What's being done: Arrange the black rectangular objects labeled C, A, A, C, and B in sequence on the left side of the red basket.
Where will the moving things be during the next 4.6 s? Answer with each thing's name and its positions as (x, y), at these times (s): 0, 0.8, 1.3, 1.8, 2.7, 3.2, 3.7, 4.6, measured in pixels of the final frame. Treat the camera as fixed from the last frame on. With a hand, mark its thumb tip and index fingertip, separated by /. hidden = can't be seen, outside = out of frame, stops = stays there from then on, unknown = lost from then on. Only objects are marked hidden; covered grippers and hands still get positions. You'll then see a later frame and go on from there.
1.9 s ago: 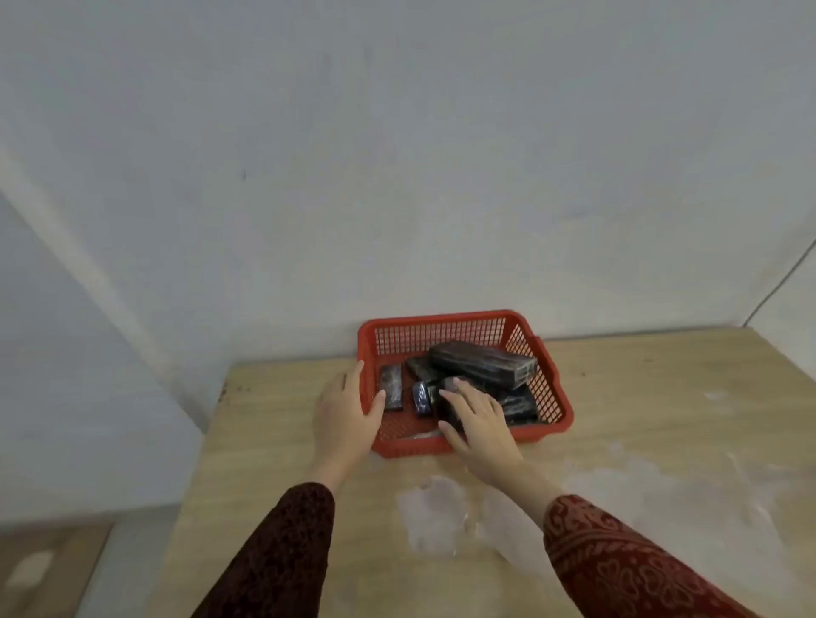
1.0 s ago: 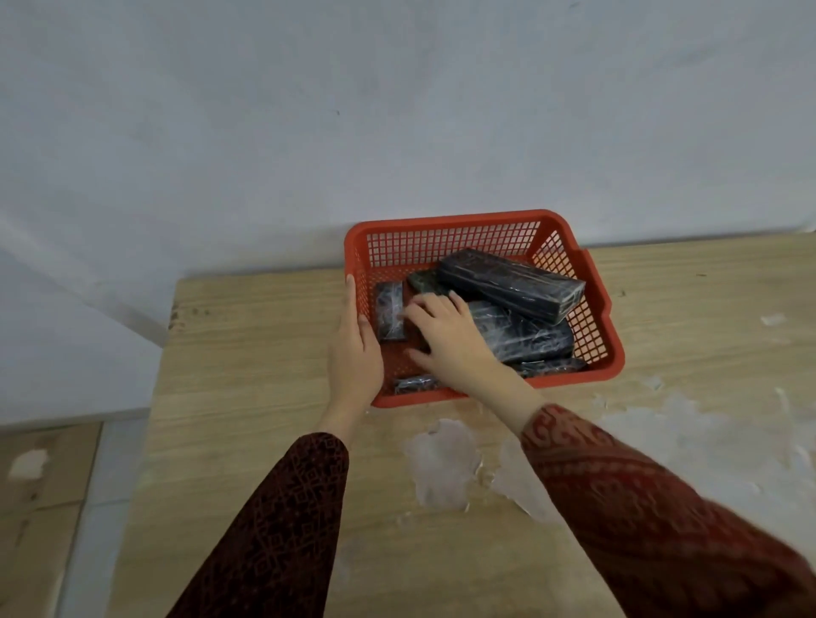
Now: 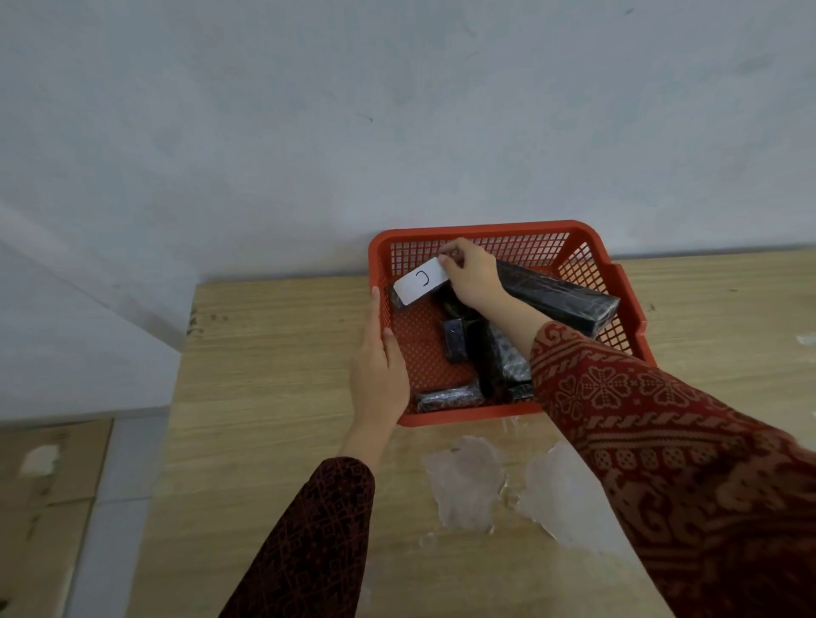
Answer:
small black block labeled C: (420, 280) (404, 263) (408, 273) (403, 289) (418, 281) stops
short small black block labeled A: (455, 339) (455, 339) (455, 339) (455, 339) hidden hidden (416, 314) (411, 307)
right hand: (445, 254)/(443, 253) (409, 279)/(394, 249) (427, 298)/(404, 257) (413, 286)/(400, 269) (424, 340)/(443, 300) (449, 330)/(446, 310) (412, 322)/(406, 301) (458, 403)/(447, 388)

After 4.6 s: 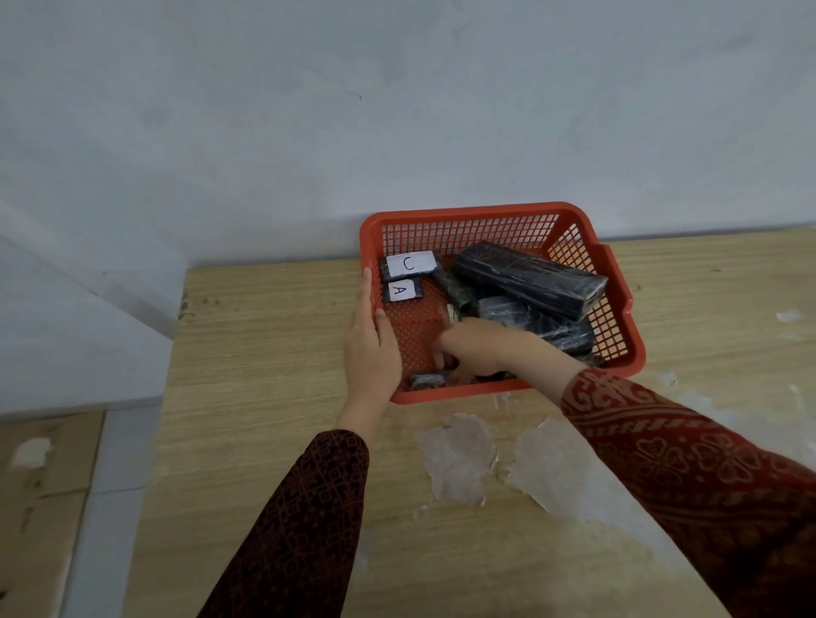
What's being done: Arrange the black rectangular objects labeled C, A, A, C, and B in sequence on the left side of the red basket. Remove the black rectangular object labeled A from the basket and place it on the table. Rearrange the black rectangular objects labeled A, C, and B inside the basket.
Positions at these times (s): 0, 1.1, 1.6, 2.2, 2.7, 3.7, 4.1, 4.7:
slim small black block labeled A: (431, 380) (409, 306) (414, 306) (422, 310) stops
small greenish-black block labeled C: (453, 285) (453, 285) (453, 285) (453, 285) (453, 285) (454, 286) (443, 276) (442, 324)
long black box labeled A: (530, 278) (530, 278) (530, 278) (555, 285) (721, 468) (660, 424) stops
left hand: (378, 310)/(365, 268) (376, 310)/(364, 269) (378, 309)/(368, 268) (439, 334)/(437, 333) (485, 410)/(488, 373) (433, 344)/(429, 322) (392, 321)/(369, 283) (386, 321)/(365, 283)
right hand: (451, 382)/(440, 368) (421, 306)/(424, 292) (445, 317)/(442, 295) (543, 309)/(575, 269) (648, 492)/(708, 473) (467, 320)/(483, 285) (448, 300)/(467, 269) (442, 325)/(442, 318)

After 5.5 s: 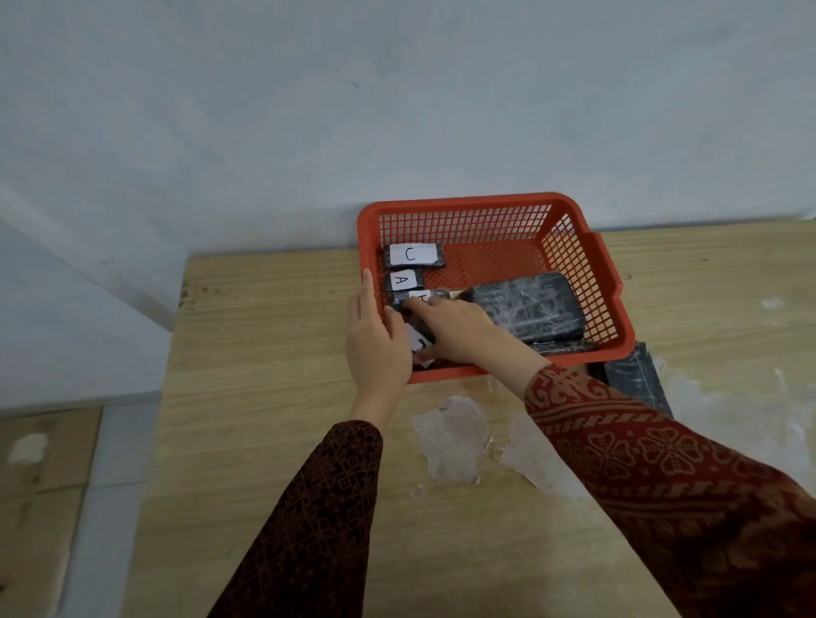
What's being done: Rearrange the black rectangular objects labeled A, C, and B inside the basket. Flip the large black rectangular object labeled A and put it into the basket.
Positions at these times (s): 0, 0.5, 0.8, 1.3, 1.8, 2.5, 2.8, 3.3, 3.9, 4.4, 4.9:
small greenish-black block labeled C: (418, 340) (429, 331) (425, 343) (414, 324) stops
large wide black package labeled A: (527, 310) (527, 310) (527, 310) (527, 310) (527, 310) (528, 291) (545, 268) (513, 321) (540, 305) (519, 261) (509, 247)
left hand: (384, 307)/(362, 269) (386, 307)/(364, 269) (383, 307)/(363, 269) (382, 307)/(363, 270) (388, 308)/(369, 271) (498, 311)/(478, 293) (467, 253)/(461, 235) (480, 311)/(456, 260) (475, 330)/(469, 309) (492, 284)/(459, 251) (474, 292)/(474, 245)
right hand: (415, 357)/(414, 307) (456, 310)/(460, 310) (451, 356)/(428, 330) (422, 343)/(422, 315) (446, 337)/(426, 321) (548, 306)/(575, 264) (561, 324)/(589, 242) (575, 302)/(543, 301) (592, 285)/(597, 276) (553, 276)/(583, 257) (550, 291)/(547, 270)

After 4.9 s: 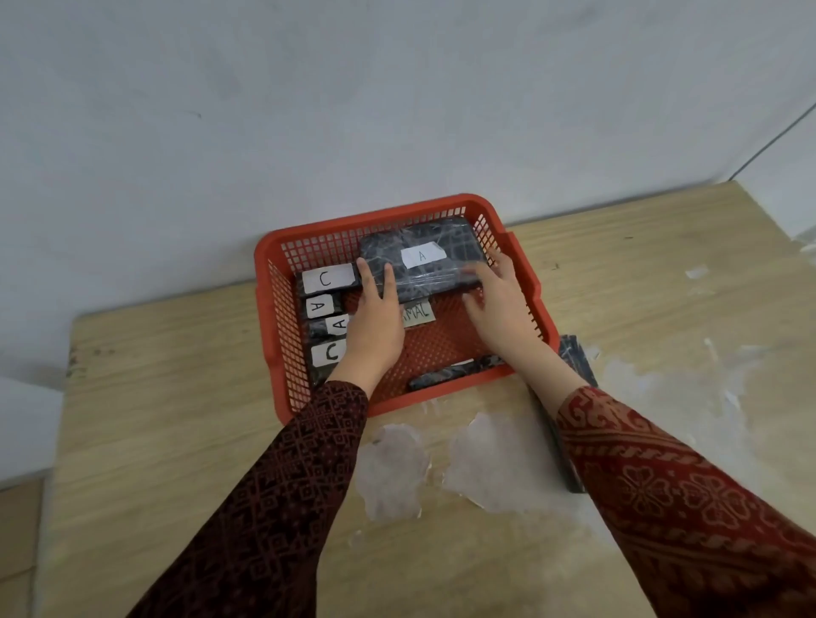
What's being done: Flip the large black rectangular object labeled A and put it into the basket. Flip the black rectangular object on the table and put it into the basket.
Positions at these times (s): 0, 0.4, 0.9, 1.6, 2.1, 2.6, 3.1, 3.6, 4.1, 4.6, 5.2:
thin black block labeled B: (453, 372) (453, 372) (429, 375) (365, 392) (381, 378) (381, 378) (381, 378) (381, 378) (381, 378) (381, 378) hidden
long black box labeled A: (564, 414) (564, 414) (564, 414) (564, 414) (577, 411) (599, 438) (653, 438) (496, 379) (372, 490) (421, 495) (418, 432)
left hand: (395, 310)/(387, 261) (338, 341)/(327, 303) (296, 363)/(268, 324) (291, 369)/(264, 325) (324, 382)/(318, 352) (565, 441)/(604, 412) (639, 429)/(595, 396) (391, 387)/(366, 338) (380, 421)/(334, 347) (407, 479)/(399, 433) (331, 445)/(319, 431)
right hand: (470, 299)/(463, 278) (469, 366)/(455, 352) (460, 372)/(447, 358) (383, 380)/(380, 367) (561, 442)/(585, 419) (594, 498)/(625, 459) (722, 433)/(728, 412) (548, 402)/(548, 377) (393, 548)/(398, 500) (490, 427)/(495, 404) (499, 437)/(516, 423)

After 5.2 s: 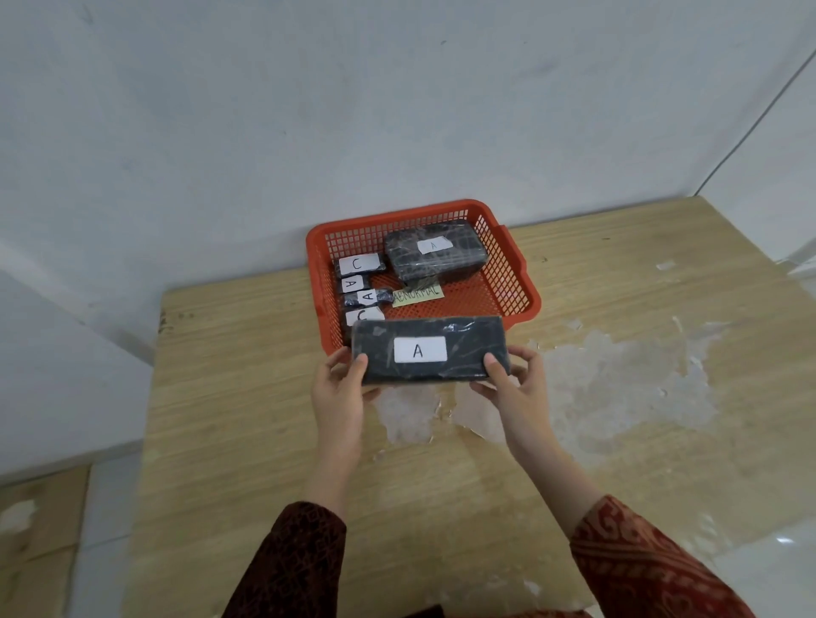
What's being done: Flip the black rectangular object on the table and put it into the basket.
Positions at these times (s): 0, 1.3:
long black box labeled A: (428, 349) (445, 302)
left hand: (365, 359)/(355, 352) (403, 317)/(406, 311)
right hand: (488, 355)/(502, 349) (478, 305)/(486, 302)

